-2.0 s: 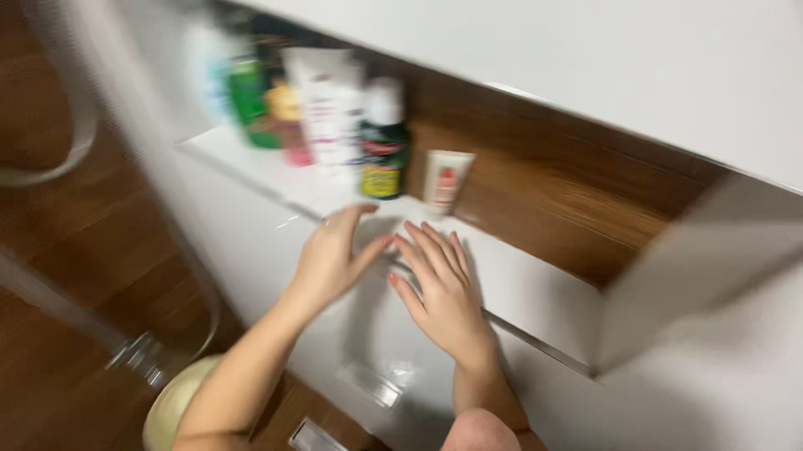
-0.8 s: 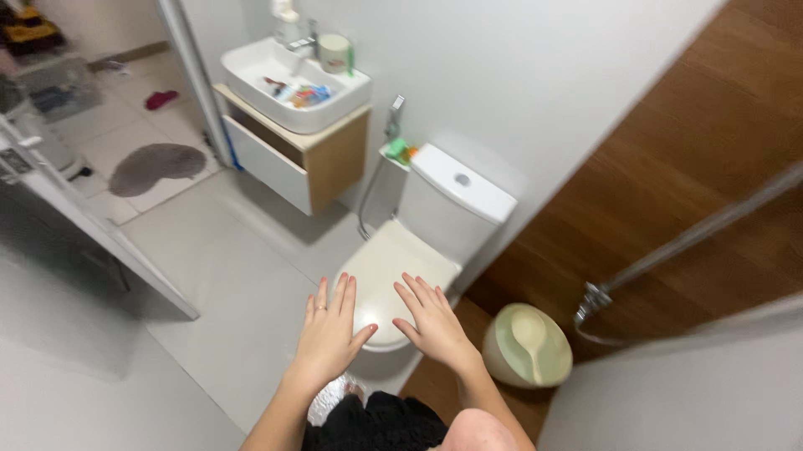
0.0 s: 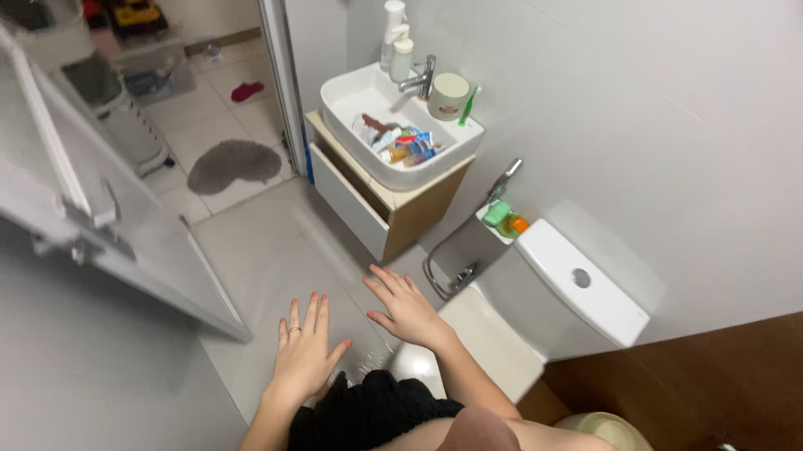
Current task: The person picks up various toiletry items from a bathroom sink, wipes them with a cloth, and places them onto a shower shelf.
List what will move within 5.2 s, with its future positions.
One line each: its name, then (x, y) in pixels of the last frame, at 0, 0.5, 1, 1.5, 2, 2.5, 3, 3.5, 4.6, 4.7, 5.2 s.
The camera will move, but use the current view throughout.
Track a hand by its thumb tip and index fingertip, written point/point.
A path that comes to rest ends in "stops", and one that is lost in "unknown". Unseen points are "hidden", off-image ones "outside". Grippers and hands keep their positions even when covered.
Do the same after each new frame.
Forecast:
white and brown cloth with checkered patches: (376, 130) (376, 130) (376, 130) (376, 130) (354, 113) (407, 144) (404, 133) (381, 60) (386, 58) (394, 68) (391, 51)
blue Celeteque tube with amber gel: (404, 150) (404, 150) (404, 150) (404, 150) (404, 150) (393, 128) (384, 99) (394, 28) outside outside outside
left hand: (348, 343)/(320, 300) (301, 216)/(286, 178) (304, 142)/(292, 109) (317, 94)/(321, 72) (349, 63)/(360, 44) (368, 132)/(391, 117) (376, 98)/(389, 88) (369, 42)/(386, 42) (377, 30)/(386, 36) (380, 35)/(384, 53) (376, 36)/(390, 52)
right hand: (370, 316)/(366, 280) (325, 202)/(329, 173) (321, 133)/(324, 113) (326, 103)/(331, 88) (347, 94)/(358, 95) (411, 121)/(411, 115) (400, 105)/(419, 113) (372, 40)/(395, 31) (385, 38)/(392, 41) (395, 49)/(397, 51) (387, 25)/(407, 25)

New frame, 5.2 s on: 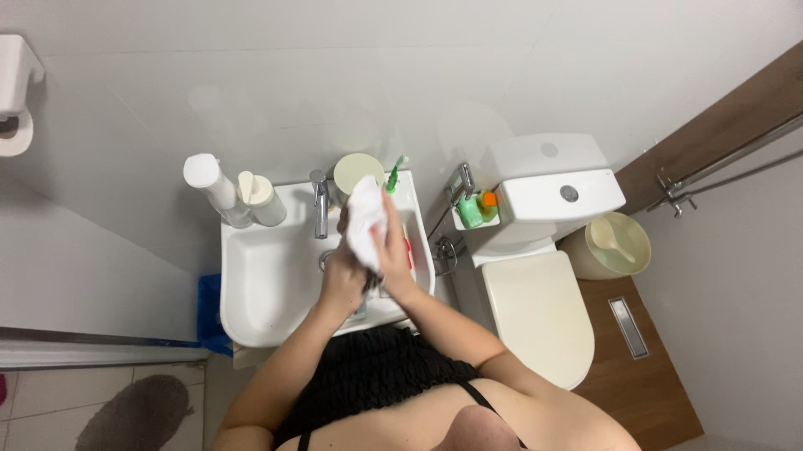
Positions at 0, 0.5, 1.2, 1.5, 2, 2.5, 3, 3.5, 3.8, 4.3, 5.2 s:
white and brown cloth with checkered patches: (365, 228) (366, 287) (427, 251) (429, 257) (422, 264) (368, 251) (365, 220) (360, 279) (387, 222) (375, 258) (389, 271)
blue Celeteque tube with amber gel: (330, 224) (347, 233) (296, 261) (272, 249) stops
blue Celeteque tube with clear lower half: (398, 261) (398, 261) (388, 255) (384, 253) (376, 248) (370, 216) (351, 217) (325, 218) (386, 248) (346, 220) (368, 244)
left hand: (368, 249)/(367, 231) (370, 247)/(351, 228) (311, 272)/(293, 263) (311, 284)/(272, 266) (374, 279)/(371, 248) (359, 248)/(379, 248) (366, 275)/(386, 256) (329, 240)/(344, 232) (388, 255)/(358, 236) (366, 237)/(357, 227) (381, 264)/(353, 239)
right hand: (372, 226)/(383, 196) (368, 244)/(355, 246) (439, 220)/(415, 210) (449, 225)/(425, 214) (453, 247)/(426, 237) (375, 282)/(375, 254) (377, 240)/(374, 221) (372, 281)/(369, 265) (419, 237)/(385, 230) (379, 264)/(374, 243) (388, 268)/(394, 258)

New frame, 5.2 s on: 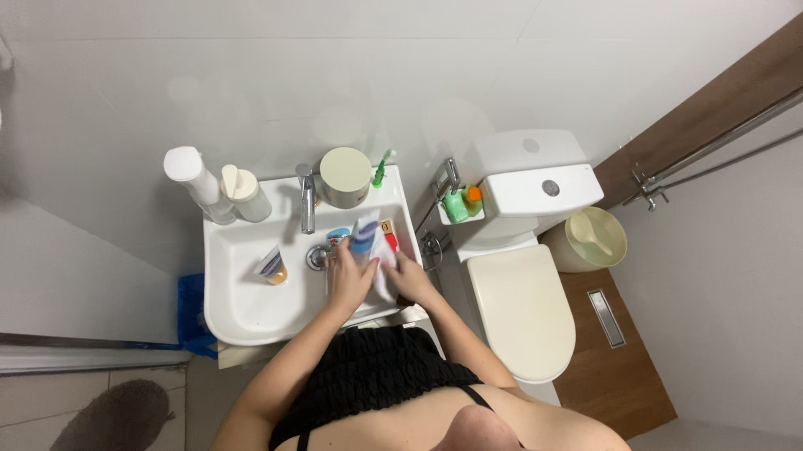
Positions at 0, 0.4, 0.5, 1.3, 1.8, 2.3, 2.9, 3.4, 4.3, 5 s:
white and brown cloth with checkered patches: (386, 269) (390, 297) (390, 297) (390, 297) hidden hidden hidden hidden hidden hidden
blue Celeteque tube with amber gel: (272, 267) (272, 267) (272, 267) (291, 309) outside outside outside outside outside outside
blue Celeteque tube with clear lower half: (364, 243) (380, 252) (380, 252) (362, 278) (362, 278) hidden hidden hidden hidden hidden
left hand: (377, 262)/(349, 237) (383, 293)/(366, 246) (372, 296)/(364, 251) (292, 292)/(275, 278) (430, 325)/(420, 298) outside outside outside outside outside
right hand: (384, 265)/(390, 255) (373, 266)/(376, 252) (372, 266)/(378, 253) (365, 289)/(385, 254) (447, 353)/(455, 320) outside outside outside outside outside

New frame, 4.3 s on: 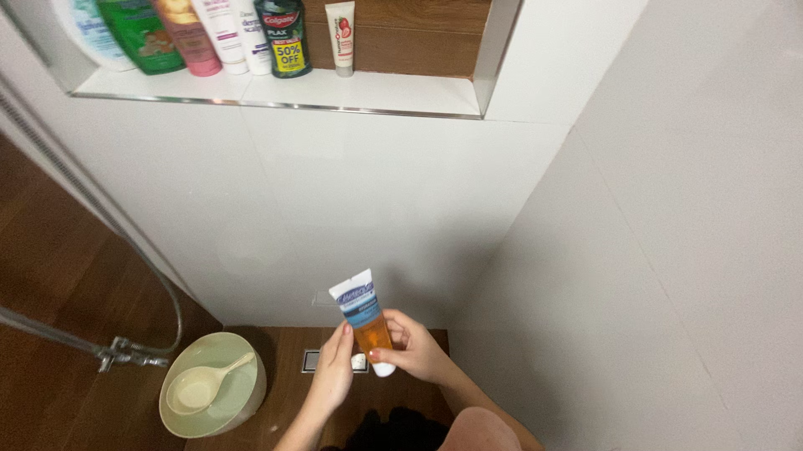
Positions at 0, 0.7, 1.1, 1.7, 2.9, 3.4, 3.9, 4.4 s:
blue Celeteque tube with amber gel: (365, 321) (324, 168) (299, 128) (264, 21) outside outside outside outside
small white tube with red fruit print: (341, 38) (341, 38) (341, 38) (341, 38) (323, 29) (317, 17) (306, 17) (306, 17)
left hand: (346, 326)/(362, 316) (326, 177)/(326, 173) (303, 134)/(294, 132) (267, 31)/(252, 38) (299, 8)/(284, 8) (296, 11)/(276, 13) (298, 70)/(274, 20) (265, 156)/(205, 125)
right hand: (372, 354)/(367, 320) (329, 179)/(323, 158) (306, 143)/(303, 118) (299, 41)/outside outside outside (298, 62)/(301, 14) (253, 147)/(227, 101)

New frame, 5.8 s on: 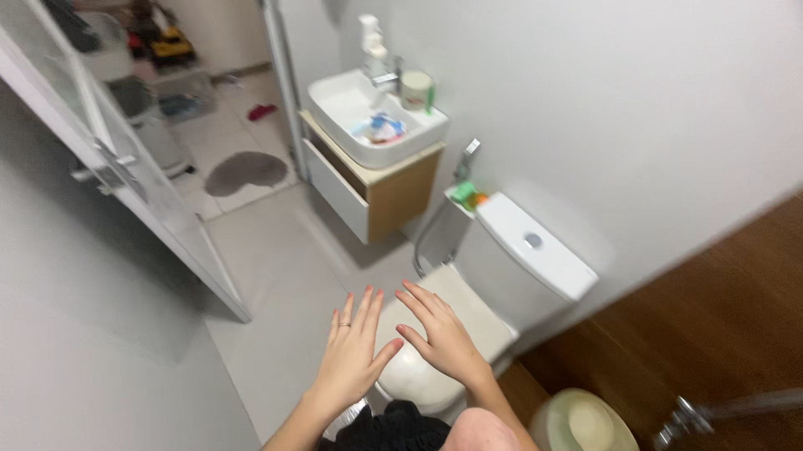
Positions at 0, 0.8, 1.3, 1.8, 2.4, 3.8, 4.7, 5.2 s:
blue Celeteque tube with clear lower half: (380, 128) (380, 128) (380, 128) (380, 128) (357, 143) (348, 109) (318, 271) outside
left hand: (398, 341)/(375, 292) (279, 208)/(263, 173) (267, 153)/(258, 128) (302, 121)/(304, 106) (334, 141)/(347, 131) (317, 103)/(339, 105) (287, 252)/(309, 270) (324, 431)/outside
right hand: (399, 329)/(399, 293) (275, 195)/(273, 168) (270, 136)/(275, 117) (308, 107)/(319, 99) (343, 150)/(365, 140) (323, 93)/(346, 99) (284, 249)/(317, 273) (321, 437)/outside

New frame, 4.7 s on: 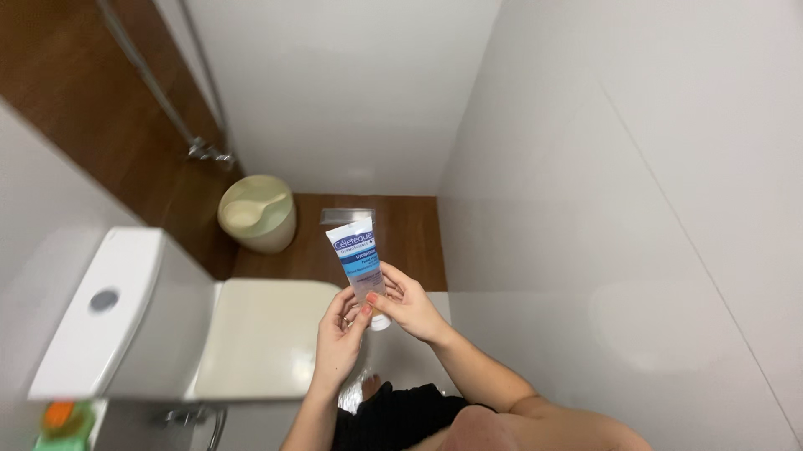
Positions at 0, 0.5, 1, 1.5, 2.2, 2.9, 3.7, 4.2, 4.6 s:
blue Celeteque tube with clear lower half: (361, 271) (435, 171) (431, 95) (404, 38) outside outside outside outside outside
left hand: (368, 308)/(365, 285) (434, 197)/(433, 184) (436, 118)/(431, 107) (407, 56)/(403, 48) outside outside outside outside outside
right hand: (371, 297)/(365, 263) (438, 185)/(438, 165) (440, 105)/(434, 88) (408, 46)/(405, 33) outside outside outside outside outside

